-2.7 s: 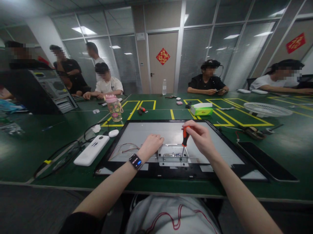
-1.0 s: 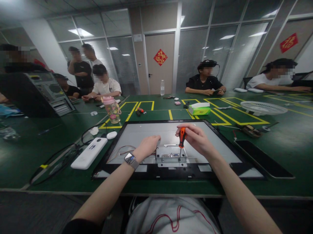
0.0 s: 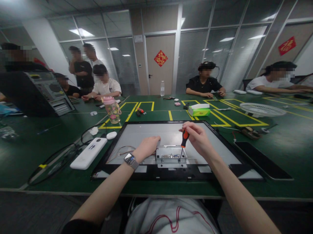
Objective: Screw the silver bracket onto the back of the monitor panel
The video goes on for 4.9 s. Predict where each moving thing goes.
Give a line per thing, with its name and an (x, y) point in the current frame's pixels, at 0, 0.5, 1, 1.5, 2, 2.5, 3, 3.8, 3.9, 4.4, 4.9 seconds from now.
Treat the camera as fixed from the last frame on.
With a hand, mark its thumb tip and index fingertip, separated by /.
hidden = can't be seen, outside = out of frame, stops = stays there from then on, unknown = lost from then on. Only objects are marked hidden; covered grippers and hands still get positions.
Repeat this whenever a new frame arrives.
right hand: (185, 128)/(183, 128) (185, 129)/(182, 128) (182, 129)/(179, 127) (184, 127)/(178, 124) (186, 128)/(180, 126) (186, 127)/(182, 127) (186, 127)/(180, 126) (184, 129)/(182, 129) (185, 127)/(181, 127) (185, 126)/(178, 124) (185, 127)/(182, 127)

